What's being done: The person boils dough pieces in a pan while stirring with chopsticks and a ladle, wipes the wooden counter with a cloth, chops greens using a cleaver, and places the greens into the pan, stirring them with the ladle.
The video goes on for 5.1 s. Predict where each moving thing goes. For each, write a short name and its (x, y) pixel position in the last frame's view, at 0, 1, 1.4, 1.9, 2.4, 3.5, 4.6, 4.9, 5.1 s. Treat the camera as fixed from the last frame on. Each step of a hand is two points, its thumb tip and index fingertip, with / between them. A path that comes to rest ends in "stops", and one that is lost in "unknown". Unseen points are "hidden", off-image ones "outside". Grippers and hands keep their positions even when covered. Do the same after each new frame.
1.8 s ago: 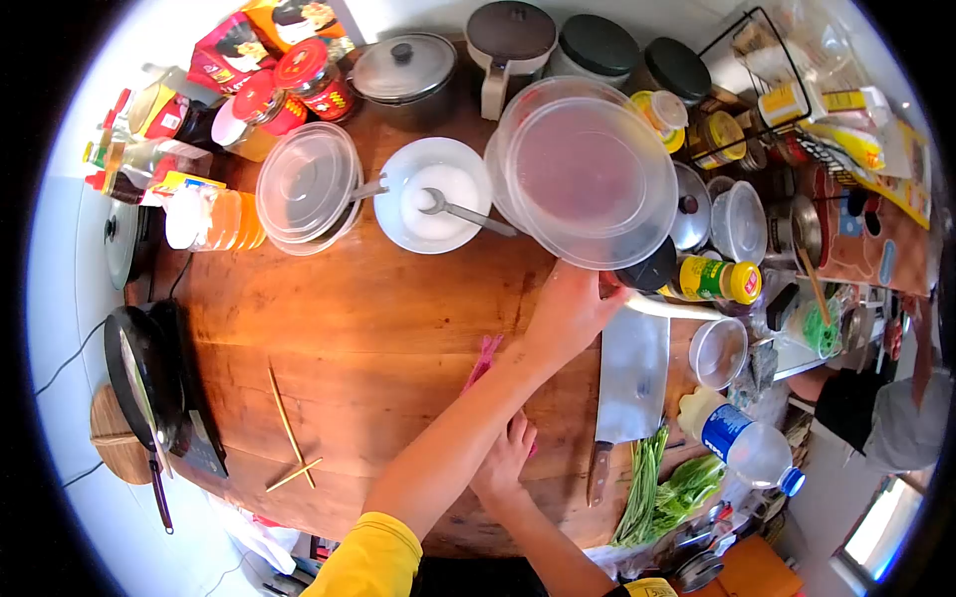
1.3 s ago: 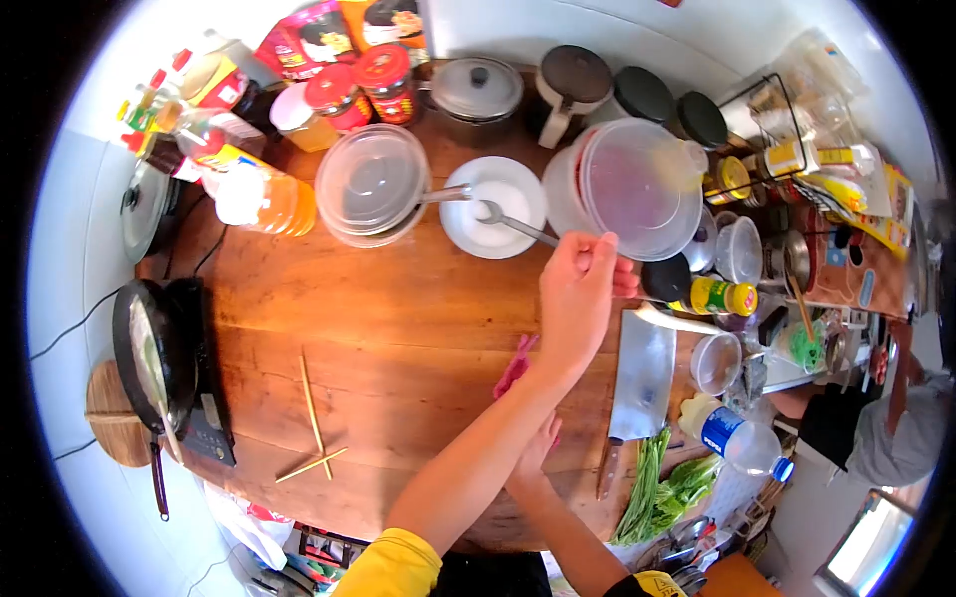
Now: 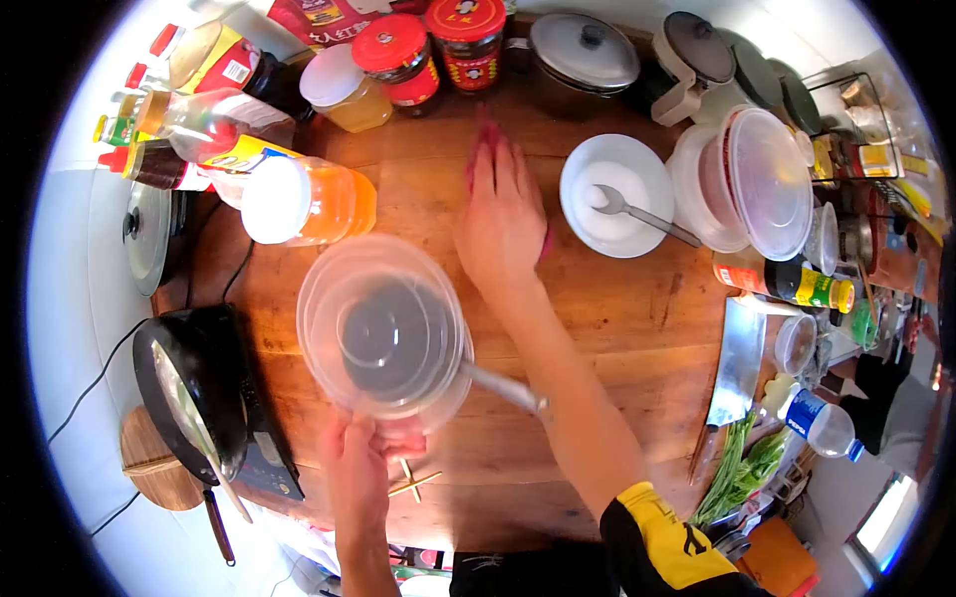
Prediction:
pink cloth: (493, 172) (571, 422) (434, 286) (406, 309) (364, 286) (407, 315) (290, 497) (362, 503) (317, 505)
clear lidded plastic bowl with spoon: (384, 331) (480, 181) stops
ribbed amber jar with white lid: (309, 201) (309, 201) (307, 196) (276, 281) (324, 202) (338, 199) stops
pair of wooden chopsticks: (411, 481) (411, 481) (411, 481) (411, 481) (411, 481) (427, 484) outside outside outside
left hand: (361, 413)/(374, 388) (443, 251)/(462, 246) (327, 218)/(256, 220) (275, 325)/(204, 302) (307, 300)/(260, 277) (434, 519)/(425, 512) outside outside outside
right hand: (480, 189)/(497, 147) (566, 463)/(563, 435) (401, 325)/(404, 282) (317, 323)/(317, 289) (354, 327)/(335, 291) (408, 346)/(375, 325) (288, 524)/(278, 517) (351, 531)/(327, 522) (308, 531)/(299, 523)

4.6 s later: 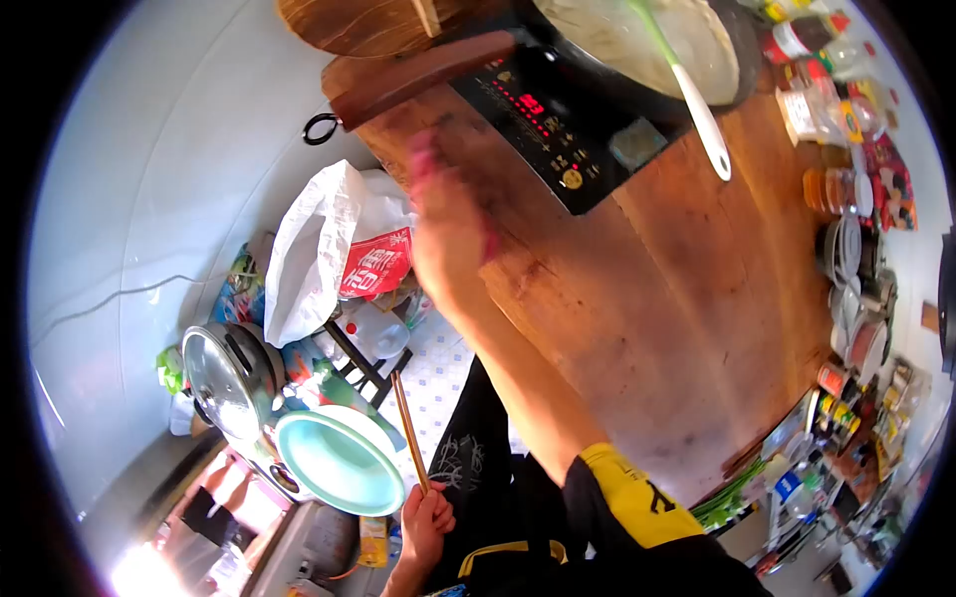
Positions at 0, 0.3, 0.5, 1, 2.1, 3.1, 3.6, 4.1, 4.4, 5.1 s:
pink cloth: (445, 191) (602, 290) (449, 234) (516, 346) (759, 264) (750, 283) stops
pair of wooden chopsticks: (411, 433) (403, 414) (393, 411) (439, 395) (648, 257) (679, 283) stops
bunch of leafy cabbage greens: (729, 511) (729, 511) (729, 511) (729, 511) (729, 511) (720, 520) (750, 526) (740, 427) (765, 432) (761, 430)
left hand: (433, 491)/(440, 490) (422, 474)/(429, 473) (416, 476)/(421, 475) (441, 456)/(447, 458) (615, 315)/(604, 281) (724, 527)/(725, 515) (746, 540)/(752, 521) (757, 419)/(761, 395) (776, 447)/(790, 436) (793, 394)/(786, 387)
right hand: (428, 211)/(428, 189) (567, 305)/(584, 268) (430, 248)/(429, 228) (547, 367)/(548, 348) (776, 304)/(796, 294) (721, 525)/(718, 521) (744, 540)/(750, 530) (770, 418)/(766, 423) (774, 445)/(772, 439) (775, 431)/(773, 427)

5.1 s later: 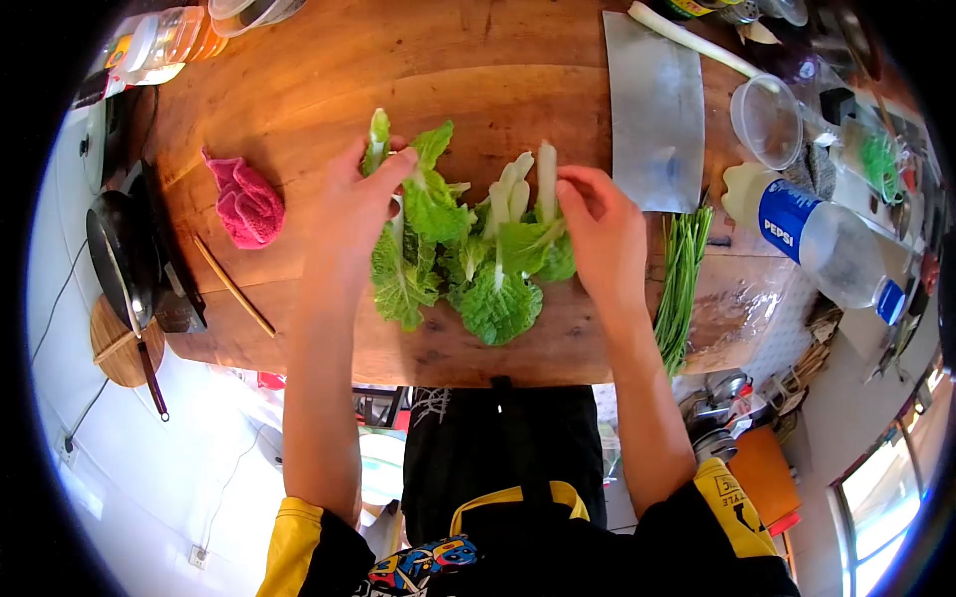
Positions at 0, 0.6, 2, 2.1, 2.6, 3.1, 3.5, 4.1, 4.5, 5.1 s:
pink cloth: (246, 201) (246, 201) (246, 201) (246, 201) (246, 201) (246, 201) (225, 159) (215, 165) stops
bunch of leafy cabbage greens: (471, 246) (447, 263) (514, 268) (514, 268) (461, 260) (501, 267) (504, 266) (491, 269) (507, 270) (506, 269)
cleaver with wooden handle: (654, 116) (654, 116) (654, 116) (654, 116) (654, 116) (654, 116) (654, 116) (654, 116) (654, 119) (665, 219)
left hand: (410, 152)/(406, 155) (311, 227)/(285, 199) (341, 234)/(338, 215) (364, 239)/(360, 222) (346, 266)/(354, 251) (271, 263)/(255, 233) (188, 169)/(182, 155) (460, 320)/(456, 279) (449, 291)/(456, 278) (586, 218)/(572, 193)
right hand: (562, 186)/(566, 177) (522, 260)/(526, 225) (587, 241)/(607, 226) (580, 214)/(595, 206) (479, 264)/(494, 248) (529, 262)/(554, 246) (506, 279)/(516, 263) (482, 301)/(493, 282) (616, 252)/(648, 236) (647, 366)/(659, 386)

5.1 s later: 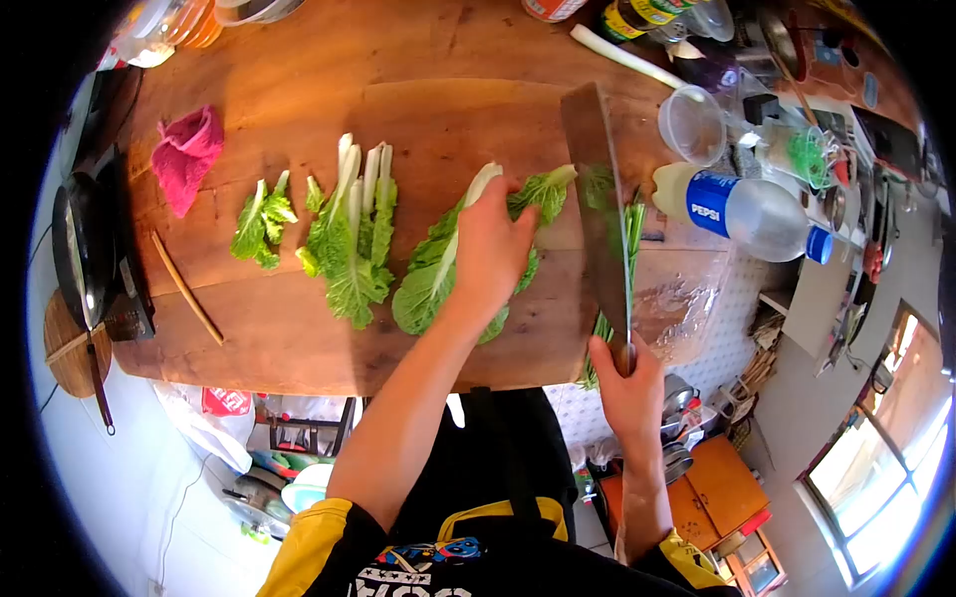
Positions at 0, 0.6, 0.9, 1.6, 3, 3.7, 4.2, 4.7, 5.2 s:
bunch of leafy cabbage greens: (456, 261) (465, 251) (452, 248) (440, 265) (426, 264) (401, 289) (399, 293) (396, 289) (412, 282)
cleaver with wooden handle: (600, 201) (571, 156) (587, 143) (586, 213) (559, 202) (518, 222) (517, 221) (473, 269) (465, 243)
left hand: (529, 208)/(517, 189) (545, 191)/(538, 172) (551, 188)/(551, 165) (308, 224)/(292, 211) (449, 296)/(443, 228) (451, 292)/(434, 231) (448, 304)/(421, 254) (457, 299)/(426, 251) (464, 291)/(443, 252)
right hand: (595, 340)/(609, 361) (584, 282)/(596, 302) (606, 276)/(615, 296) (577, 354)/(586, 376) (571, 313)/(585, 329) (541, 352)/(557, 368) (544, 348)/(559, 357) (530, 375)/(545, 378) (531, 346)/(542, 349)

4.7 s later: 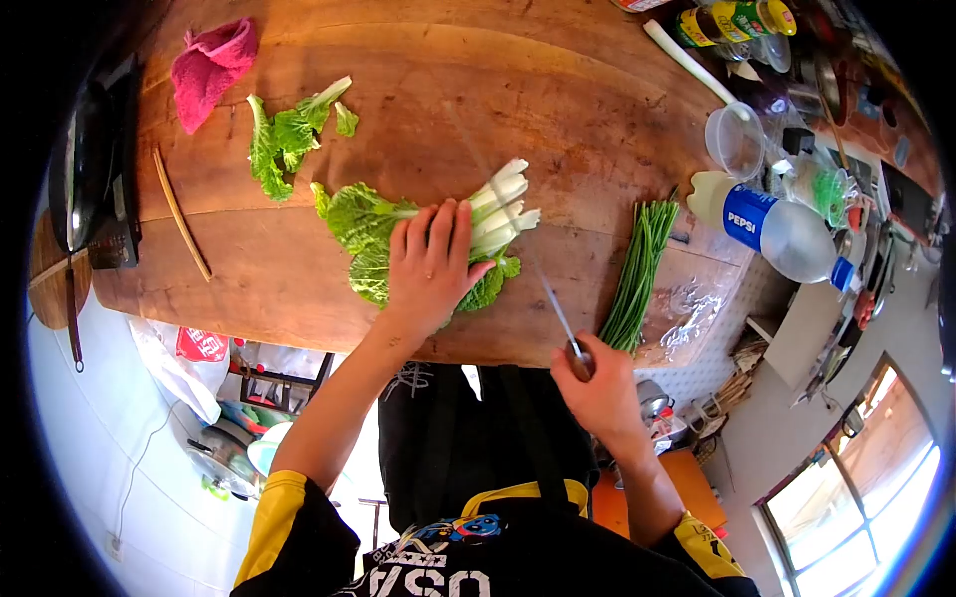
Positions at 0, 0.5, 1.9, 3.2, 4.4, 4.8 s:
bunch of leafy cabbage greens: (426, 239) (444, 235) (451, 235) (452, 250) (429, 268) (435, 274)
cleaver with wooden handle: (515, 231) (505, 200) (464, 209) (455, 255) (498, 221) (430, 275)
left hand: (483, 263)/(464, 205) (492, 256)/(480, 210) (488, 280)/(444, 218) (466, 295)/(417, 229) (396, 281)/(355, 228) (393, 292)/(381, 249)
right hand: (556, 353)/(569, 358) (555, 323)/(564, 329) (536, 335)/(542, 328) (529, 368)/(542, 367) (547, 363)/(566, 377) (508, 395)/(527, 403)

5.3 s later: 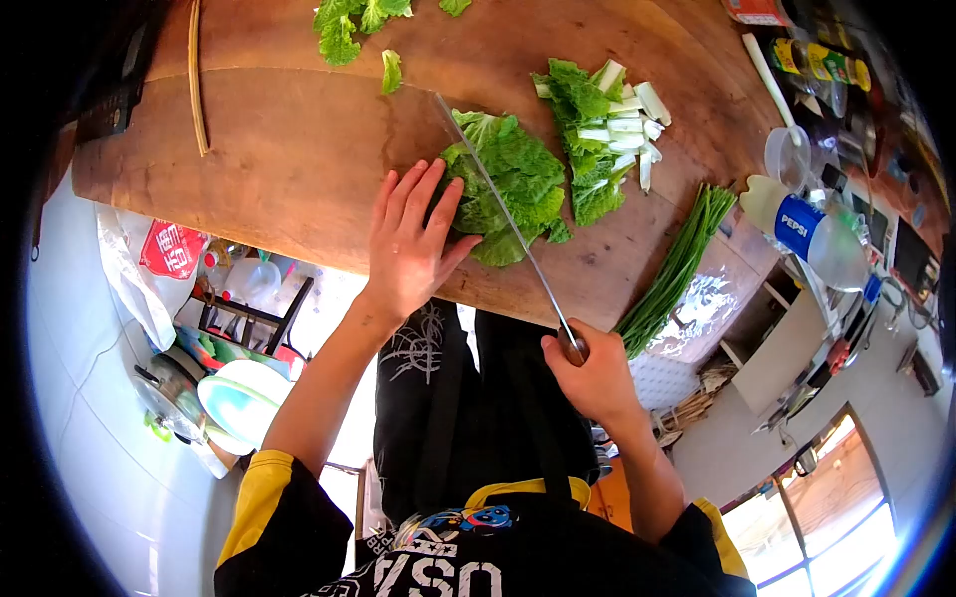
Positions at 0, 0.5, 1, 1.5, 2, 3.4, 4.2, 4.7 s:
bunch of leafy cabbage greens: (508, 182) (500, 164) (515, 154) (566, 134) (502, 110) (425, 86) hidden hidden
cleaver with wooden handle: (491, 190) (445, 167) (486, 176) (721, 180) (631, 136) (670, 56) stops
left hand: (463, 238)/(458, 181) (460, 228)/(459, 190) (430, 239)/(431, 201) (498, 133)/(483, 61) outside (377, 35)/(402, 10) unknown
right hand: (547, 341)/(561, 347) (523, 313)/(532, 313) (544, 305)/(552, 305) (680, 289)/(681, 300) (637, 283)/(637, 283) (421, 41)/(417, 12) unknown

